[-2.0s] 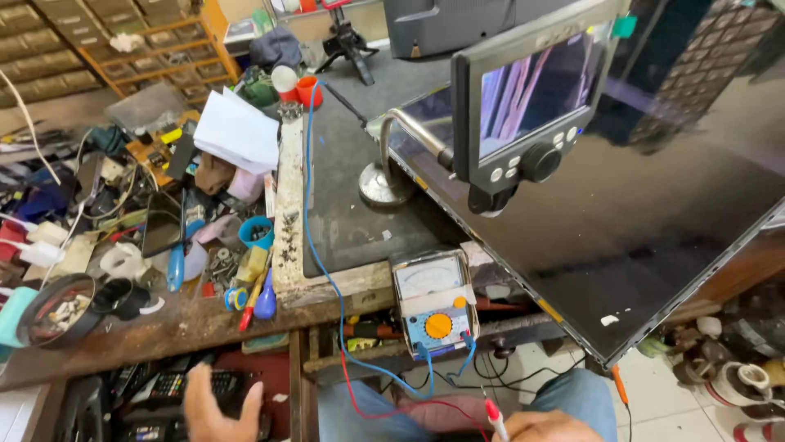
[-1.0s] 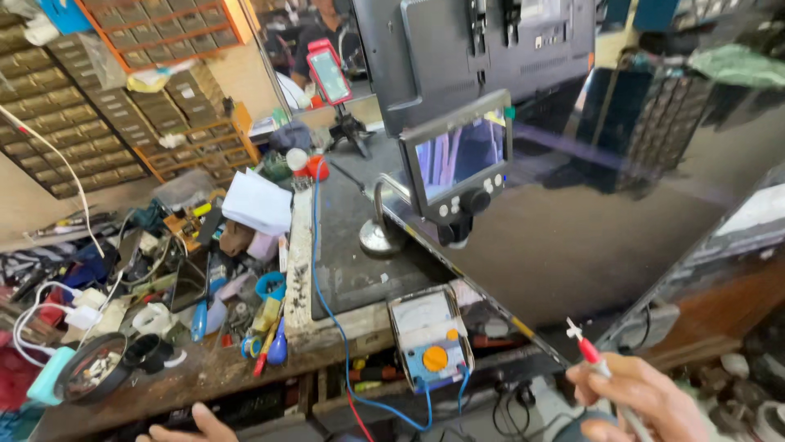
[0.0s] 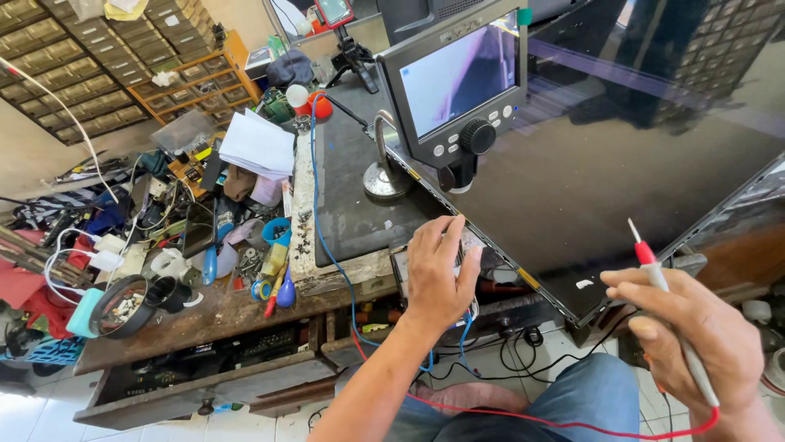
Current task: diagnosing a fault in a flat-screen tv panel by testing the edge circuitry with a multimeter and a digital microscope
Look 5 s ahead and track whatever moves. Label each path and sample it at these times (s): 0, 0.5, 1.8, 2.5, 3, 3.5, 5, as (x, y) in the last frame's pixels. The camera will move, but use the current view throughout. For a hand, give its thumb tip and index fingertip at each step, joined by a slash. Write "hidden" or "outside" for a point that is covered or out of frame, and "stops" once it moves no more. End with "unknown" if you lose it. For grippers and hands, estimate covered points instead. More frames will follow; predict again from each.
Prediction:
red and grey multimeter probe: (669, 307) (653, 291) (503, 188) (519, 186) (512, 189) (499, 200) (494, 191)
left hand: (476, 249)/(464, 218) (480, 250)/(472, 218) (462, 214)/(446, 208) (463, 212)/(445, 212) (402, 176)/(388, 182) (404, 188)/(383, 172) (426, 131)/(430, 142)
right hand: (636, 331)/(621, 296) (620, 300)/(604, 272) (477, 224)/(482, 189) (501, 212)/(498, 187) (493, 211)/(495, 197) (474, 221)/(480, 198) (473, 219)/(474, 195)

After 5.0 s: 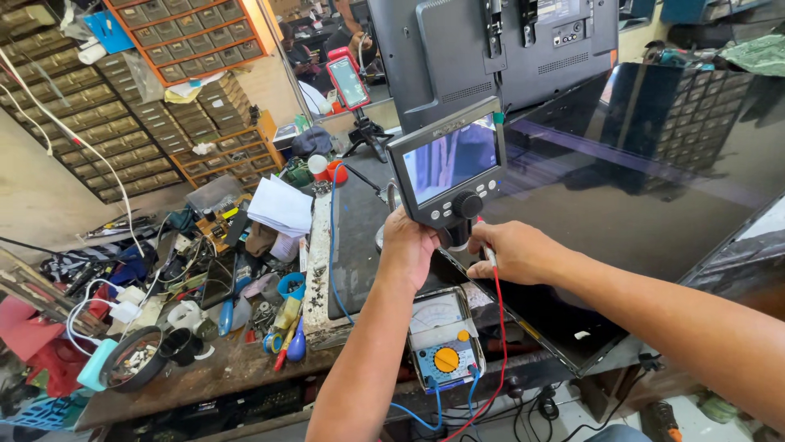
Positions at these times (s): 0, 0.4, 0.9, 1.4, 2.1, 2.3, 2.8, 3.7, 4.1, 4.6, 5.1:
digital microscope with screen and gooseneck stand: (450, 174) (448, 177) (467, 166) (471, 163) (463, 165) (463, 165) (454, 168) (447, 163) (444, 163) (445, 161) (448, 167)
left hand: (427, 198)/(430, 207) (428, 199)/(432, 203) (434, 187)/(435, 201) (432, 185)/(436, 200) (434, 255)/(436, 248) (455, 280)/(456, 269) (493, 225)/(458, 190) (477, 220)/(451, 201) (468, 218)/(443, 200) (472, 217)/(445, 200) (473, 220)/(450, 203)

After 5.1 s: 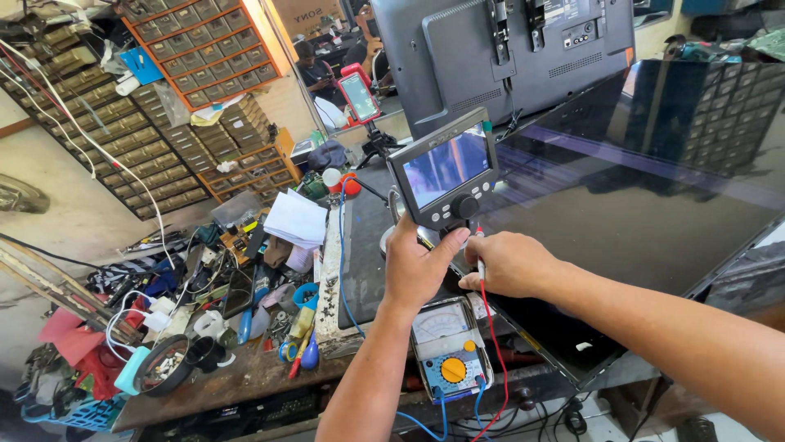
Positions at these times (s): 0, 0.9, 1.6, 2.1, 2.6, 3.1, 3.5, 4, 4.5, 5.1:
digital microscope with screen and gooseneck stand: (446, 178) (437, 187) (450, 187) (453, 192) (454, 181) (455, 183) (470, 205) (446, 183) (452, 186) (450, 179)
left hand: (465, 231)/(443, 214) (450, 238)/(432, 222) (464, 238)/(445, 220) (467, 241)/(445, 225) (470, 228)/(449, 214) (473, 234)/(450, 216) (483, 250)/(458, 232) (465, 240)/(439, 222) (469, 245)/(440, 223) (468, 236)/(441, 216)

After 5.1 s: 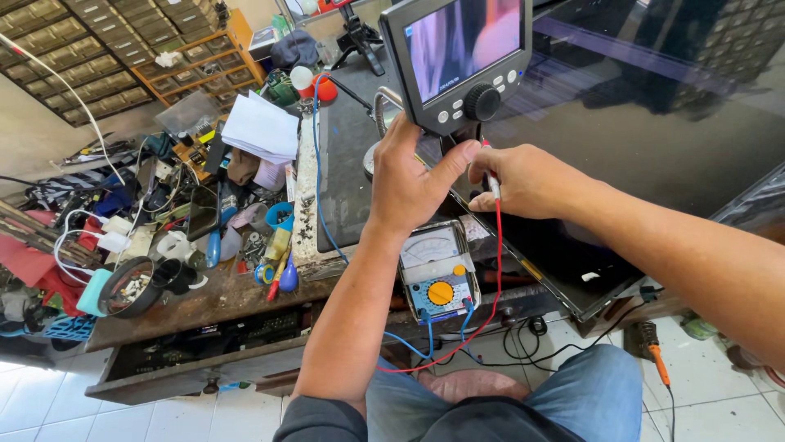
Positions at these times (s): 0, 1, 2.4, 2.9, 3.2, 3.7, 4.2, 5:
red and grey multimeter probe: (492, 178) (493, 180) (610, 229) (634, 197) (638, 198) (630, 201) (623, 205) (618, 220)
digital microscope with screen and gooseneck stand: (461, 64) (458, 49) (458, 49) (453, 42) (444, 48) (446, 48) (451, 47) (460, 49)
left hand: (478, 143)/(445, 117) (421, 140)/(395, 115) (511, 265)/(486, 227) (431, 118)/(394, 61) (410, 98)/(416, 89) (406, 93)/(405, 48) (404, 93)/(408, 43) (497, 251)/(485, 237)
right hand: (474, 208)/(475, 182) (476, 205)/(478, 180) (582, 244)/(564, 212) (604, 208)/(580, 188) (606, 207)/(584, 187) (600, 213)/(581, 191) (591, 217)/(572, 194) (583, 235)/(568, 210)

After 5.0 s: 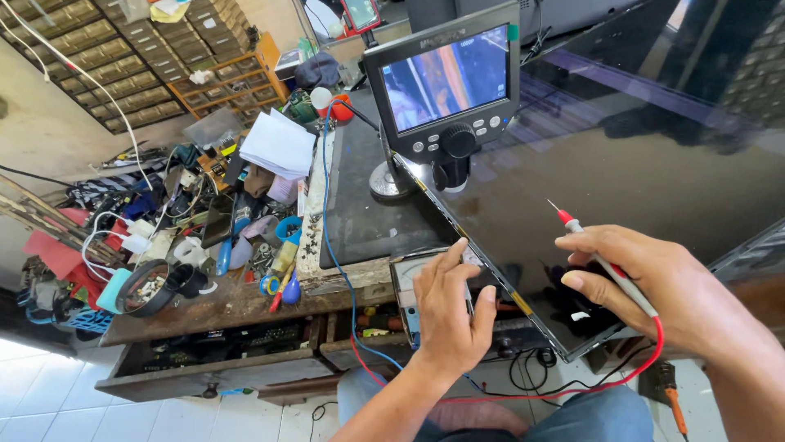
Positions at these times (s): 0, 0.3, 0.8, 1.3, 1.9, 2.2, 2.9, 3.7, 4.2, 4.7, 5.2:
red and grey multimeter probe: (610, 266) (605, 267) (603, 265) (598, 265) (547, 243) (506, 258) (501, 254) (526, 257) (521, 253) stops
left hand: (487, 288)/(476, 272) (493, 289)/(479, 270) (491, 282)/(477, 255) (493, 281)/(481, 248) (492, 288)/(479, 250) (451, 273)/(449, 255) (457, 280)/(463, 258) (449, 255)/(452, 213) (450, 253)/(455, 210) (451, 226)/(431, 226) (459, 204)/(435, 205)
right hand: (572, 279)/(561, 251) (570, 282)/(558, 253) (567, 281)/(558, 253) (563, 281)/(554, 253) (524, 256)/(508, 236) (492, 271)/(485, 267) (482, 293)/(476, 256) (532, 254)/(480, 242) (515, 246)/(479, 238) (517, 252)/(482, 240) (520, 251)/(500, 248)

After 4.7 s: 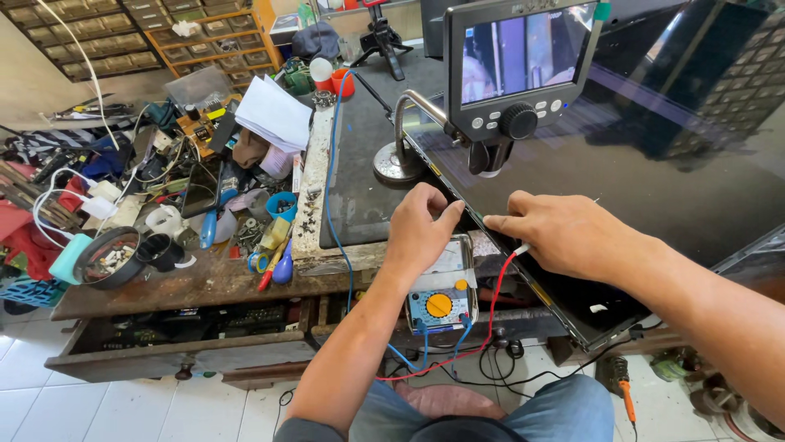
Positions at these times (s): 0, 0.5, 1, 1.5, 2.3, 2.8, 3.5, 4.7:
red and grey multimeter probe: (532, 243) (534, 243) (531, 241) (531, 241) (532, 243) (534, 241) (572, 174) (533, 163)
left hand: (465, 213)/(443, 211) (495, 189)/(466, 188) (495, 258)/(485, 217) (470, 197)/(458, 162) (487, 257)/(483, 223) (485, 249)/(483, 208) (482, 247)/(477, 201) (507, 148)/(480, 123)
right hand: (529, 244)/(495, 230) (532, 243)/(512, 238) (536, 236)/(487, 220) (529, 241)/(505, 232) (530, 240)/(505, 233) (533, 242)/(501, 231) (531, 144)/(571, 111) (504, 141)/(523, 105)

